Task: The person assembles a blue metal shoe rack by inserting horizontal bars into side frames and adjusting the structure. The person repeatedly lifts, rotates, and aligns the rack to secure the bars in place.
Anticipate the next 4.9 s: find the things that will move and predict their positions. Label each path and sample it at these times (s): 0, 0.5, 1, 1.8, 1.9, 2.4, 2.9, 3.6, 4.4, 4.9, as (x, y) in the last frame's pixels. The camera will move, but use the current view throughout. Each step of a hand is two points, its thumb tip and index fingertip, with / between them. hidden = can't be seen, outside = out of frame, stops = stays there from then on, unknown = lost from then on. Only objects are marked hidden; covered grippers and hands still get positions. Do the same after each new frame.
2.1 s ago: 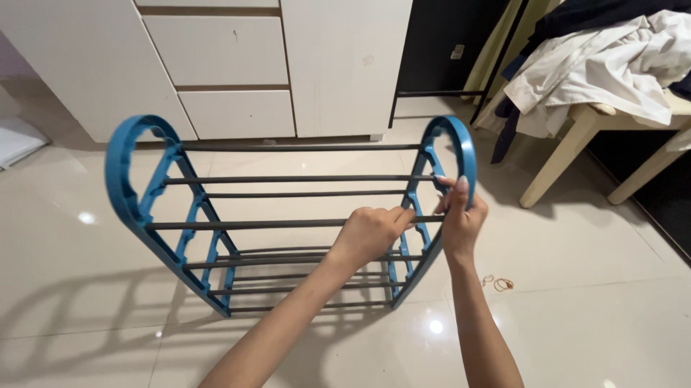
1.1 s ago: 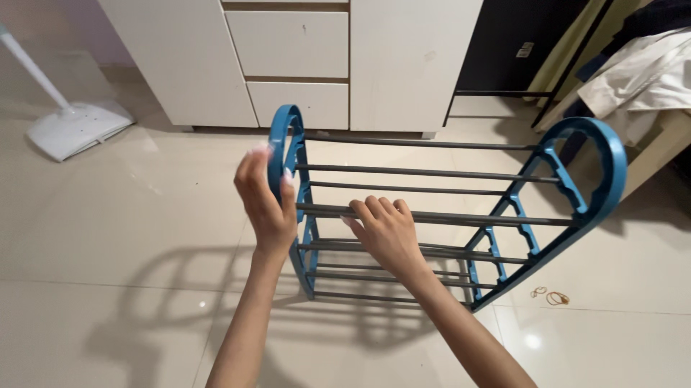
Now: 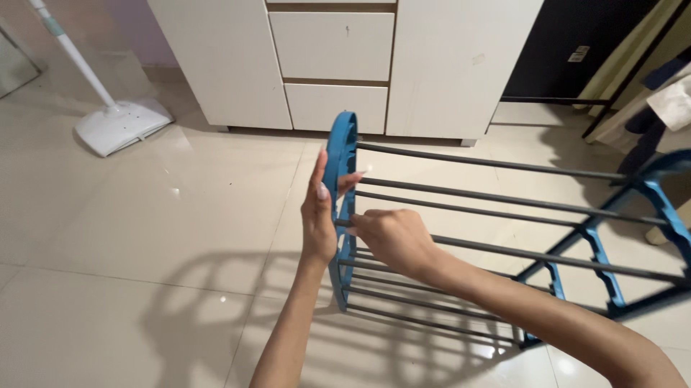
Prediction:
blue shoe rack with black bars: (464, 242) (463, 245) (467, 243) (468, 244) (467, 244) (480, 272) (476, 281) (474, 282) (473, 283) (474, 266)
left hand: (321, 188)/(326, 151) (323, 185)/(326, 152) (329, 188)/(331, 152) (327, 187)/(326, 153) (326, 187)/(326, 153) (341, 162)/(339, 136) (360, 140)/(347, 132) (366, 140)/(355, 133) (365, 139)/(356, 134) (357, 132)/(348, 126)
right hand: (354, 232)/(357, 228) (352, 231)/(367, 227) (350, 223)/(356, 235) (357, 230)/(374, 228) (361, 232)/(379, 228) (361, 210)/(383, 207) (378, 194)/(386, 192) (372, 194)/(383, 200) (382, 203)/(383, 197) (365, 187)/(379, 185)

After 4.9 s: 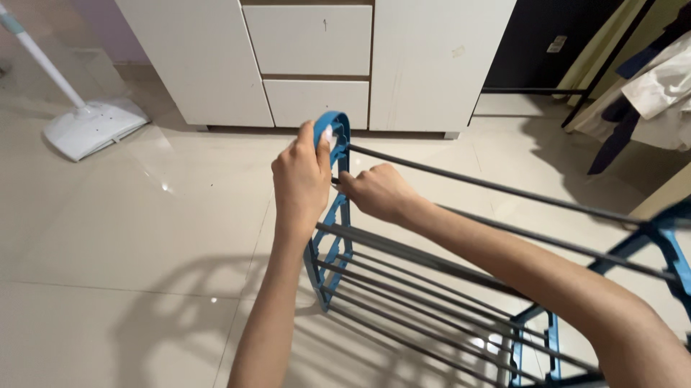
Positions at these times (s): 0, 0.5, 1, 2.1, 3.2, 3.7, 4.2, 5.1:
blue shoe rack with black bars: (453, 269) (450, 268) (458, 271) (446, 278) (441, 278) (440, 276) (447, 267) (455, 250)
left hand: (325, 133)/(316, 127) (315, 154)/(308, 130) (296, 172)/(297, 140) (316, 156)/(313, 162) (320, 157)/(313, 164) (314, 158)/(311, 164) (328, 139)/(320, 150) (337, 127)/(327, 113)
right hand: (340, 190)/(355, 186) (381, 205)/(389, 200) (383, 172)/(388, 168) (361, 176)/(372, 183) (339, 176)/(357, 178) (340, 170)/(346, 185) (370, 176)/(378, 161) (391, 241)/(403, 230)

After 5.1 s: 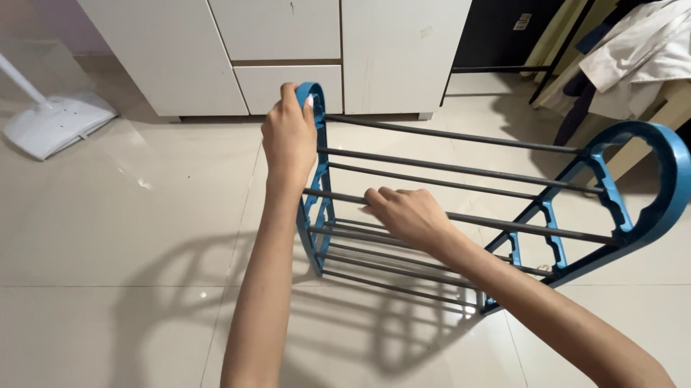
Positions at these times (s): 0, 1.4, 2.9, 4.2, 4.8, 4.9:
blue shoe rack with black bars: (423, 210) (416, 205) (422, 193) (400, 199) (405, 201) (403, 209)
left hand: (308, 102)/(297, 89) (423, 197)/(418, 178) (548, 189)/(549, 186) (496, 235)/(513, 222) (507, 221)/(517, 214) (507, 221)/(514, 216)
right hand: (366, 207)/(377, 198) (488, 205)/(501, 193) (614, 139)/(584, 156) (521, 238)/(523, 231) (544, 226)/(529, 231) (543, 225)/(528, 232)

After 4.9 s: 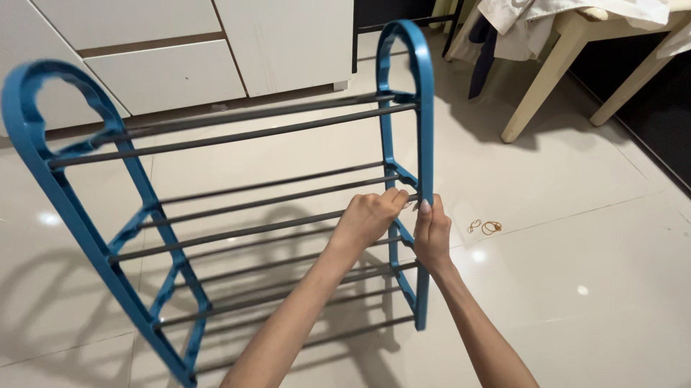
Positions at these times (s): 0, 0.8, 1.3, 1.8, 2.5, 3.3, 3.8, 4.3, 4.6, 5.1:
blue shoe rack with black bars: (275, 210) (273, 222) (273, 220) (272, 221) (278, 216) (303, 213) (309, 219) (319, 213) (330, 211) (320, 216)
left hand: (392, 203)/(398, 196) (393, 199)/(397, 193) (392, 205)/(400, 196) (399, 207)/(403, 197) (404, 207)/(403, 199) (309, 212)/(297, 204) (308, 217)/(296, 208) (260, 212)/(250, 198) (200, 214)/(172, 189) (193, 221)/(176, 202)
right hand: (425, 201)/(417, 210) (425, 198)/(413, 210) (427, 202)/(414, 213) (425, 203)/(413, 212) (423, 198)/(415, 186) (435, 190)/(435, 185) (352, 211)/(364, 188) (342, 197)/(357, 198) (349, 197)/(363, 194) (292, 213)/(298, 208)

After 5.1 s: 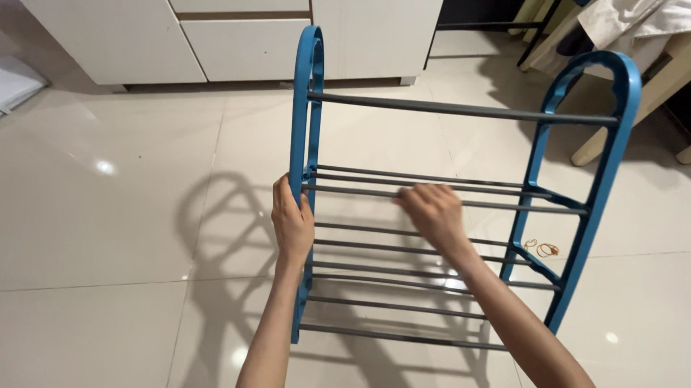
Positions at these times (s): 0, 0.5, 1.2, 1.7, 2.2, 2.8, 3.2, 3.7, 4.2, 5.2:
blue shoe rack with black bars: (430, 207) (425, 205) (409, 202) (394, 199) (385, 207) (390, 211) (385, 209) (384, 206) (384, 204) (384, 223)
left hand: (302, 194)/(290, 173) (300, 203)/(286, 181) (280, 205)/(265, 185) (274, 191)/(256, 172) (284, 221)/(271, 204) (278, 213)/(280, 206) (275, 215)/(278, 210) (275, 211)/(279, 209) (282, 210)/(277, 216) (278, 223)/(268, 226)
right hand: (397, 200)/(403, 196) (327, 203)/(317, 191) (444, 200)/(436, 190) (509, 198)/(529, 168) (487, 194)/(480, 171) (362, 231)/(361, 221) (312, 238)/(310, 229) (303, 236)/(311, 233) (303, 236)/(305, 231) (399, 247)/(402, 244)

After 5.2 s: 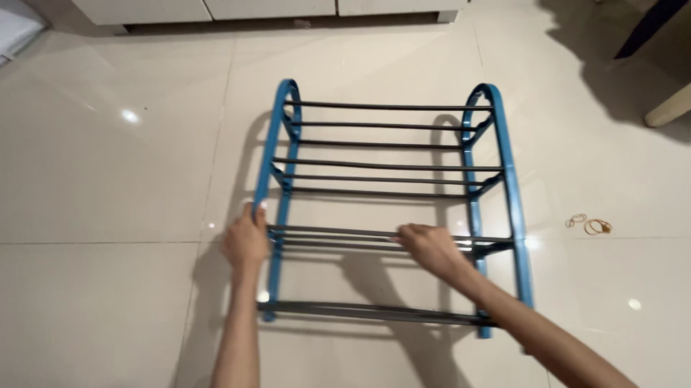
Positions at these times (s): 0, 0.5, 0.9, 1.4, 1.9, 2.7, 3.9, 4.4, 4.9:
blue shoe rack with black bars: (383, 207) (351, 211) (350, 214) (349, 209) (352, 213) (389, 210) (379, 182) (378, 174) (381, 205)
left hand: (260, 207)/(251, 208) (309, 217)/(305, 204) (468, 248)/(457, 236) (468, 238)/(468, 235) (463, 242)/(460, 245) (304, 197)/(305, 191) (223, 148)/(218, 146) (192, 180)/(187, 178) (174, 233)/(160, 212)
right hand: (396, 239)/(401, 234) (474, 212)/(479, 193) (481, 211)/(467, 209) (484, 209)/(475, 201) (485, 210)/(473, 203) (509, 197)/(514, 188) (546, 126)/(540, 137) (596, 153)/(581, 160) (689, 204)/(665, 187)

